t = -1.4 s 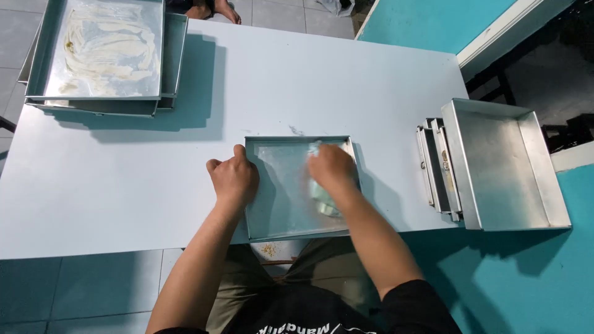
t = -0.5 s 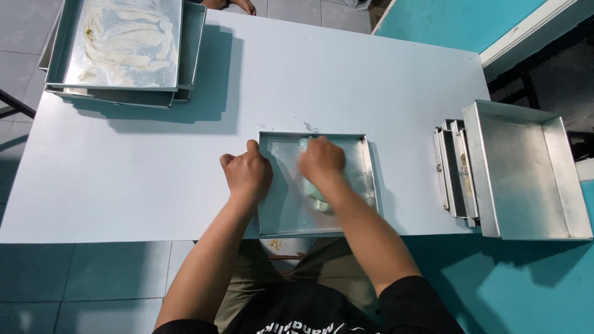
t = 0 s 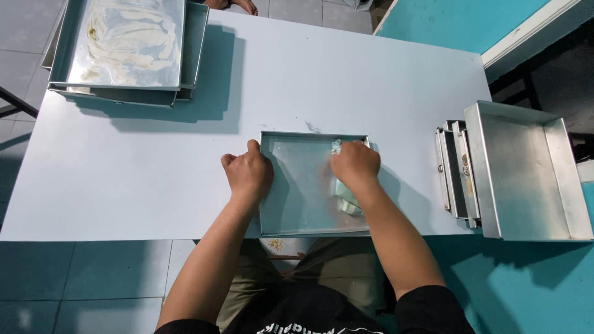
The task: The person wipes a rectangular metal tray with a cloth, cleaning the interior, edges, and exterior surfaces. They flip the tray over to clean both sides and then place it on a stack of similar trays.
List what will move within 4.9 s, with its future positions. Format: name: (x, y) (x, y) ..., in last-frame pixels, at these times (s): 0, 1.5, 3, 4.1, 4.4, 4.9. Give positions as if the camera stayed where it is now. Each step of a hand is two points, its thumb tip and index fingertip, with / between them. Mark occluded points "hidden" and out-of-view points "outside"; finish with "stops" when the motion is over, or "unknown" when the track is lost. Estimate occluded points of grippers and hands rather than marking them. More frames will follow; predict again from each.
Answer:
light blue-green cloth: (345, 189) (359, 210) (356, 187) (332, 197) (349, 179) (348, 188)
right hand: (336, 157)/(343, 158) (361, 178)/(361, 184) (357, 156)/(361, 161) (331, 173)/(338, 176) (352, 148)/(354, 151) (352, 152)/(355, 155)

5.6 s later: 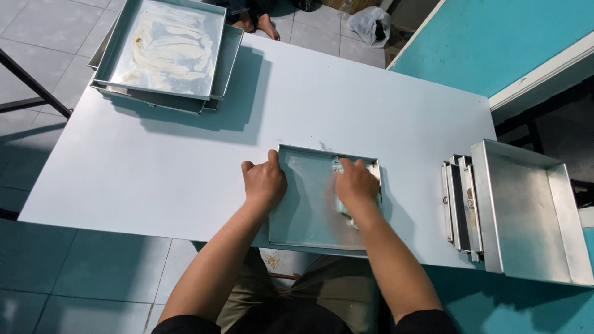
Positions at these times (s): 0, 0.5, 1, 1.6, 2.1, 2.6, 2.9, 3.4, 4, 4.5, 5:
light blue-green cloth: (343, 197) (334, 193) (338, 202) (327, 207) (342, 202) (362, 211) (328, 205) (349, 213) (354, 218) (358, 223) (411, 199)
right hand: (340, 174)/(342, 164) (331, 181)/(328, 167) (295, 215)/(297, 207) (285, 229)/(284, 225) (302, 219)/(300, 216) (343, 239)/(331, 237) (300, 235)/(291, 232) (321, 239)/(315, 239) (321, 245)/(319, 240) (325, 248)/(320, 247) (373, 186)/(374, 195)

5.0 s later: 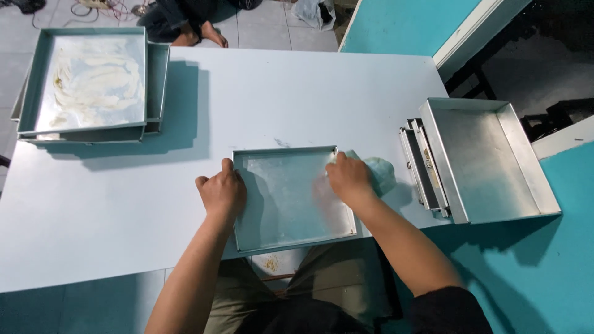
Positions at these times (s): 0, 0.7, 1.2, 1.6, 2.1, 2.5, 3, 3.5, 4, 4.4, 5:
shallow rectangular metal tray: (291, 198) (291, 198) (291, 196) (291, 196) (290, 195) (291, 193) (291, 195) (292, 194) (309, 183) (314, 191) (311, 187)
light blue-green cloth: (373, 173) (357, 192) (353, 193) (339, 185) (332, 194) (298, 200) (293, 211) (347, 211) (365, 212) (362, 221) (313, 235)
left hand: (233, 175)/(232, 173) (230, 175)/(232, 174) (232, 175)/(231, 174) (230, 175)/(231, 175) (230, 175)/(231, 174) (230, 175)/(231, 173) (231, 175)/(230, 174) (233, 171)/(231, 172) (236, 183)/(234, 179) (260, 201)/(252, 203) (258, 202)/(248, 206)
right hand: (335, 170)/(339, 178) (318, 183)/(321, 190) (318, 187)/(320, 191) (315, 182)/(314, 183) (306, 174)/(305, 172) (264, 224)/(264, 220) (251, 237)/(249, 229) (326, 244)/(322, 230) (329, 226)/(331, 217) (320, 236)/(320, 221) (274, 252)/(278, 267)

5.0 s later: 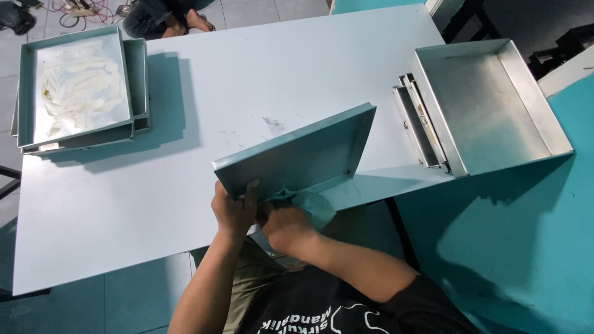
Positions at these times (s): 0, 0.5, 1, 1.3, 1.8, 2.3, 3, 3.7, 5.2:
shallow rectangular metal tray: (299, 160) (301, 160) (295, 159) (293, 158) (288, 161) (278, 155) (280, 151) (322, 126) (295, 149)
light blue-green cloth: (309, 207) (386, 196) (306, 211) (324, 208) (353, 182) (363, 190) (351, 200) (349, 208) (308, 204)
left hand: (248, 181)/(239, 186) (252, 182)/(241, 190) (250, 184)/(238, 188) (247, 182)/(236, 187) (245, 181)/(230, 178) (240, 187)/(228, 176) (231, 201)/(210, 194) (288, 185)/(290, 177) (248, 185)/(249, 196)
right hand: (272, 228)/(278, 242) (339, 187)/(346, 184) (269, 230)/(273, 239) (288, 218)/(287, 228) (347, 185)/(348, 182) (339, 183)/(339, 178) (334, 178)/(335, 175) (306, 201)/(303, 201) (262, 215)/(270, 219)

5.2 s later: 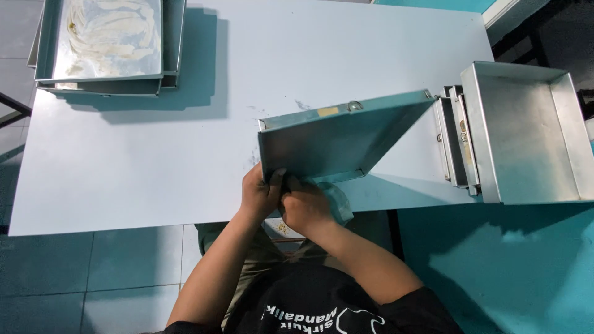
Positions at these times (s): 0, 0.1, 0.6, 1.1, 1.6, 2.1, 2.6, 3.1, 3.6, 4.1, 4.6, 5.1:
shallow rectangular metal tray: (334, 141) (331, 138) (340, 138) (330, 130) (320, 130) (322, 130) (311, 132) (338, 104) (347, 129) (351, 132) (350, 136) (346, 136)
light blue-green cloth: (332, 199) (335, 201) (391, 197) (331, 202) (346, 202) (398, 203) (396, 199) (323, 211) (354, 212) (401, 195) (358, 203) (429, 201)
left hand: (278, 168)/(276, 180) (277, 169)/(276, 182) (277, 170)/(280, 186) (270, 166)/(280, 177) (268, 164)/(274, 168) (269, 164)/(274, 171) (272, 193)/(270, 158) (313, 160)/(307, 152) (295, 169)/(295, 172) (293, 166)/(294, 171) (296, 168)/(293, 168) (296, 167)/(296, 165)
right hand: (282, 201)/(290, 207) (285, 204)/(292, 211) (351, 179)/(353, 179) (285, 205)/(288, 208) (295, 197)/(296, 195) (356, 183)/(359, 182) (358, 178)/(353, 167) (317, 175)/(309, 175) (305, 195)/(302, 198) (366, 170)/(373, 175) (310, 200)/(308, 206) (387, 176)/(395, 173)

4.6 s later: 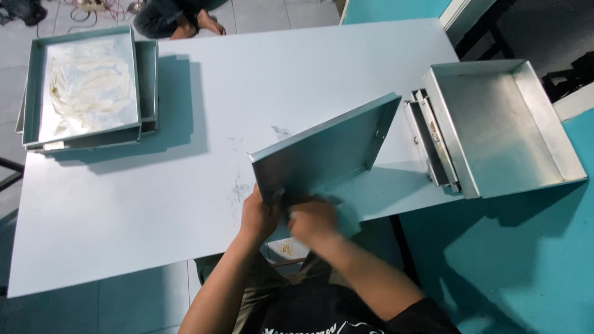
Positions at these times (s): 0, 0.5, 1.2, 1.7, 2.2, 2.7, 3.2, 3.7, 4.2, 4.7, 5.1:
shallow rectangular metal tray: (325, 153) (321, 154) (312, 163) (315, 193) (309, 207) (300, 196) (299, 194) stops
light blue-green cloth: (342, 216) (411, 205) (379, 201) (406, 228) (399, 251) (407, 231) (380, 184) (348, 169) (351, 181) (362, 166) (351, 166)
left hand: (277, 190)/(275, 191) (277, 190)/(277, 188) (249, 190)/(251, 196) (256, 200)/(256, 190) (252, 197)/(259, 183) (240, 195)/(255, 173) (287, 227)/(265, 197) (293, 238)/(267, 199) (298, 251)/(273, 207) stops
right hand: (295, 220)/(294, 226) (367, 185)/(376, 181) (365, 190)/(361, 181) (426, 197)/(413, 186) (380, 221)/(372, 201) (403, 212)/(403, 194) (373, 175)/(382, 161) (340, 161)/(335, 148) (306, 185)/(310, 171) (329, 157)/(333, 152) (336, 155)/(338, 145)

